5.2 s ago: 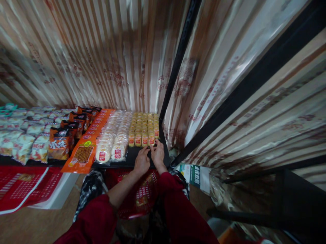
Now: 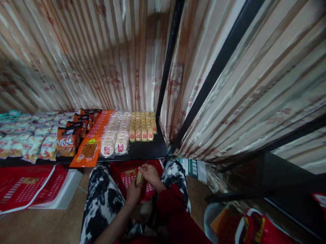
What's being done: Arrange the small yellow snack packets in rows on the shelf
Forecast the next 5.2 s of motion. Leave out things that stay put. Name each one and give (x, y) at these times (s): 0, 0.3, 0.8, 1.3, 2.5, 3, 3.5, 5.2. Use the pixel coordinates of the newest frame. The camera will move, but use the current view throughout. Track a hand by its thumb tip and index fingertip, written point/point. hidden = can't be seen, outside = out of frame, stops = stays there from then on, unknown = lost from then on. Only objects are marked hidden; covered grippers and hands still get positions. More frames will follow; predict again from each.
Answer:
small yellow snack packet: (139, 178) (139, 176) (138, 174) (140, 171) (145, 157) (146, 157) (148, 153) hidden
left hand: (140, 183)/(139, 178) (140, 180)/(141, 180) (138, 178)/(139, 178) (140, 172)/(140, 173) (145, 166)/(144, 157) (146, 168)/(145, 156) (146, 159)/(145, 152) (151, 148)/(155, 139)
right hand: (140, 168)/(141, 168) (143, 168)/(139, 167) (143, 168)/(139, 166) (147, 168)/(141, 165) (144, 157)/(146, 155) (146, 157)/(146, 153) unknown

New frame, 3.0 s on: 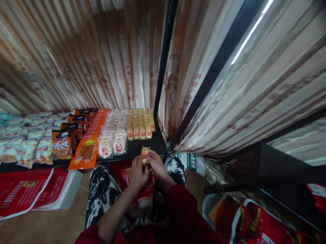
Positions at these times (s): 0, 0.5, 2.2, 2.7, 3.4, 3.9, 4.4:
small yellow snack packet: (145, 155) (147, 152) hidden (156, 130) (154, 130) stops
left hand: (146, 167)/(144, 155) (145, 157)/(143, 150) (149, 146)/(153, 137) stops

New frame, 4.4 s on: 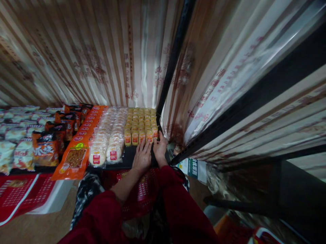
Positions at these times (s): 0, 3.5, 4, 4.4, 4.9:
left hand: (149, 154)/(152, 144) (126, 181)/(127, 175) (126, 182)/(126, 176) (126, 181)/(126, 179) (127, 181)/(126, 181)

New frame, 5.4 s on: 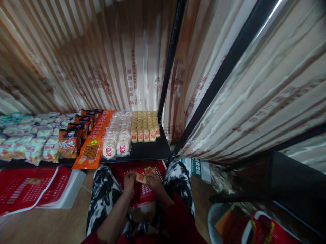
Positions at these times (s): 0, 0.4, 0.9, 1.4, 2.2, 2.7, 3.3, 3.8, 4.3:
small yellow snack packet: (141, 178) (141, 176) (140, 175) (143, 169) (150, 157) (154, 149) (159, 140) (161, 137) (160, 135)
left hand: (135, 173)/(134, 172) (135, 172)/(135, 171) (135, 171)/(133, 170) (138, 166)/(134, 164) (148, 156)/(145, 151) (152, 149)/(150, 144) (154, 146)/(156, 140) (151, 148)/(155, 140) (151, 150)/(155, 140)

